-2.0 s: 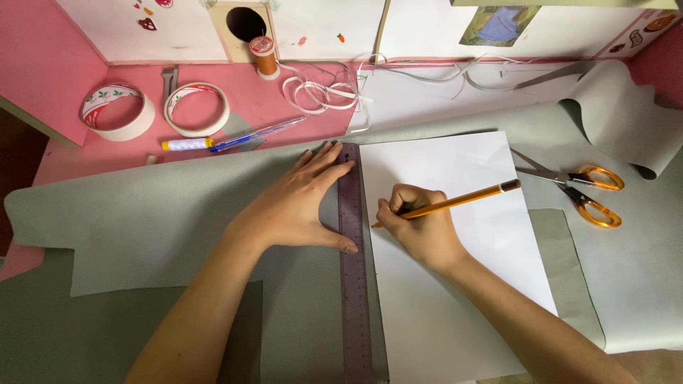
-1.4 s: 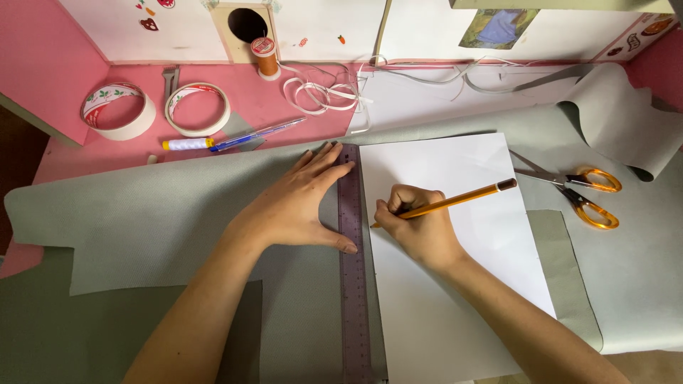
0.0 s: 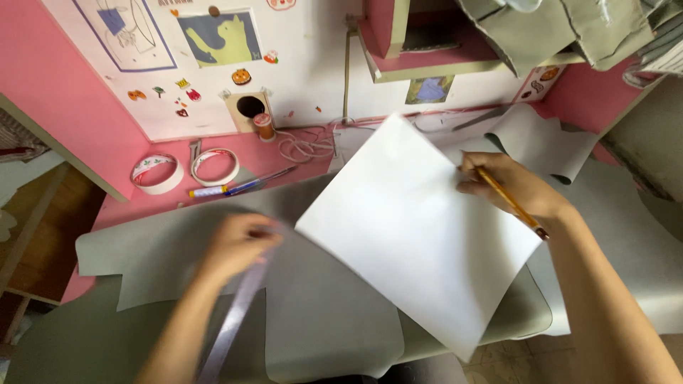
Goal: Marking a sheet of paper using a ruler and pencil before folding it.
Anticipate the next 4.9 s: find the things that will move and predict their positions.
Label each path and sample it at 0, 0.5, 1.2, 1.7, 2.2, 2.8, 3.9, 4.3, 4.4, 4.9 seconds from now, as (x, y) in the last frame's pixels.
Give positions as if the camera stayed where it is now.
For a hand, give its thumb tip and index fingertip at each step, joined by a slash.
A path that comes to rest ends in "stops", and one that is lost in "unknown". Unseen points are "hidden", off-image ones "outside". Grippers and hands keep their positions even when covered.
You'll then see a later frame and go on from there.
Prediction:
white sheet of paper: (418, 226) (375, 236) stops
transparent purple ruler: (239, 305) (336, 258) (351, 268) (350, 260) (349, 255) (348, 256) (349, 259) stops
orange pencil: (510, 201) (394, 171) (403, 178) (395, 181) (395, 181) (396, 180) (392, 187) (385, 197) (384, 201) (415, 253)
left hand: (275, 239)/(270, 221) (338, 214)/(330, 187) (354, 267)/(346, 196) (356, 264)/(347, 194) (356, 264)/(345, 193) stops
right hand: (459, 189)/(476, 184) (359, 150)/(363, 162) (362, 170)/(371, 175) (353, 174)/(362, 183) (354, 173)/(362, 182) (355, 174)/(361, 183) (355, 179)/(363, 185) (354, 184)/(363, 189) (353, 187)/(363, 193) (367, 238)/(376, 248)

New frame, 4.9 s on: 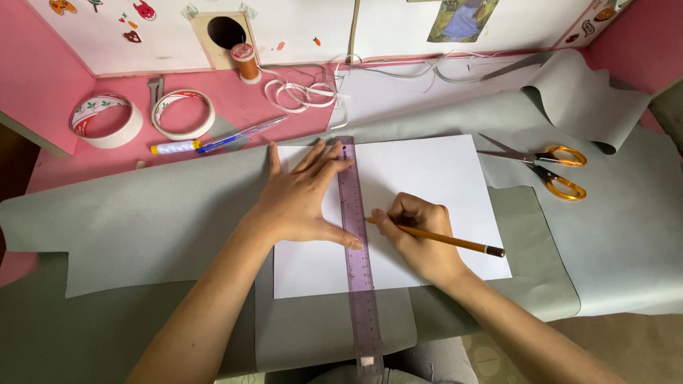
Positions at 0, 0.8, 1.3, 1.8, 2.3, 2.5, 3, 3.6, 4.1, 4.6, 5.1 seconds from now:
orange pencil: (434, 236) (442, 253) (444, 253) (445, 255) (445, 256) (449, 255) (446, 257) (434, 213) (421, 172) (409, 130) (412, 131)
right hand: (376, 215)/(387, 227) (386, 258)/(405, 279) (386, 253)/(403, 275) (389, 255)/(404, 277) (391, 256)/(405, 276) (390, 253)/(405, 275) (389, 255)/(404, 278) (379, 220)/(393, 239) (377, 179)/(384, 196) (376, 135)/(378, 151) (374, 124)/(373, 140)

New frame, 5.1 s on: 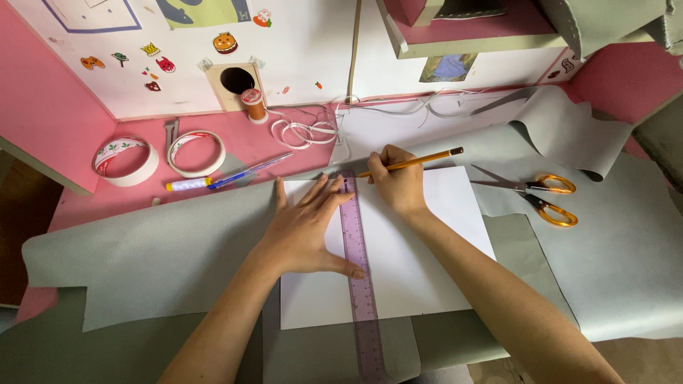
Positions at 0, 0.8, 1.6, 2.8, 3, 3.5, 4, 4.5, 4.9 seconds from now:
transparent purple ruler: (359, 276) (359, 276) (360, 276) (360, 277) (360, 278) (361, 280) (359, 282) (404, 277) (403, 272)
orange pencil: (410, 163) (408, 163) (407, 165) (437, 272) (438, 279) (438, 276) (468, 225) (499, 199) (481, 177)
left hand: (369, 279)/(350, 195) (368, 278)/(351, 195) (367, 278)/(351, 196) (362, 276)/(352, 195) (363, 275)/(353, 195) (363, 276)/(353, 195) (368, 277)/(354, 198) (413, 277)/(393, 193) (410, 277)/(393, 192)
right hand: (374, 158)/(374, 172) (373, 158)/(374, 171) (371, 159)/(371, 172) (386, 269)/(398, 292) (388, 279)/(404, 301) (387, 281)/(405, 299) (421, 217)/(427, 238) (442, 175)/(443, 199) (424, 168)/(429, 173)

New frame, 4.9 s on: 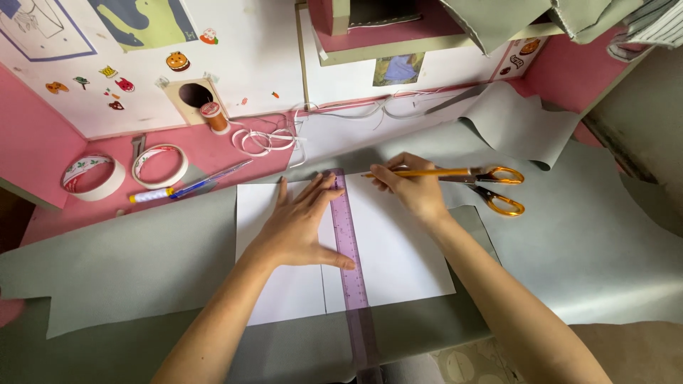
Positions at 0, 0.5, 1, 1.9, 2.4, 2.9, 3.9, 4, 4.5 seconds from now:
orange pencil: (425, 173) (393, 170) (390, 170) (382, 182) (386, 203) (412, 232) (434, 284) (432, 282) (386, 180)
right hand: (371, 168)/(377, 172) (355, 162)/(363, 173) (354, 161)/(361, 172) (351, 168)/(360, 177) (352, 184)/(364, 195) (368, 221)/(378, 236) (384, 280)/(400, 299) (384, 280)/(399, 298) (354, 189)/(371, 208)

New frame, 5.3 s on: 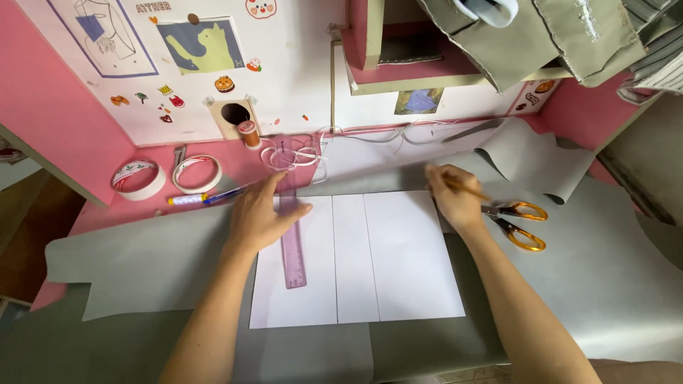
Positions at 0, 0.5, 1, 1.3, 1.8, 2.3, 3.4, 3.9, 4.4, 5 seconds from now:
white sheet of paper: (353, 254) (353, 254) (354, 253) (340, 229) (348, 244) (353, 235) (338, 228) (342, 234) (338, 241) (337, 314)
transparent purple ruler: (289, 213) (231, 193) (217, 201) stops
orange pencil: (465, 189) (455, 146) (427, 150) stops
left hand: (301, 207)/(287, 174) (233, 192)/(240, 172) (284, 220)/(270, 183) (256, 180)/(254, 163) (263, 177)/(260, 164) (287, 206)/(279, 158) (284, 216)/(277, 195) (289, 227)/(291, 220) (285, 232)/(288, 222) (314, 257)/(315, 232)
right hand: (433, 168)/(426, 179) (433, 164)/(434, 166) (435, 177)/(441, 158) (454, 153)/(444, 162) (448, 158)/(411, 178) (390, 206)/(387, 199) (382, 208)/(375, 198) (385, 212)/(381, 202) (383, 212)/(377, 197) (382, 219)/(371, 217)

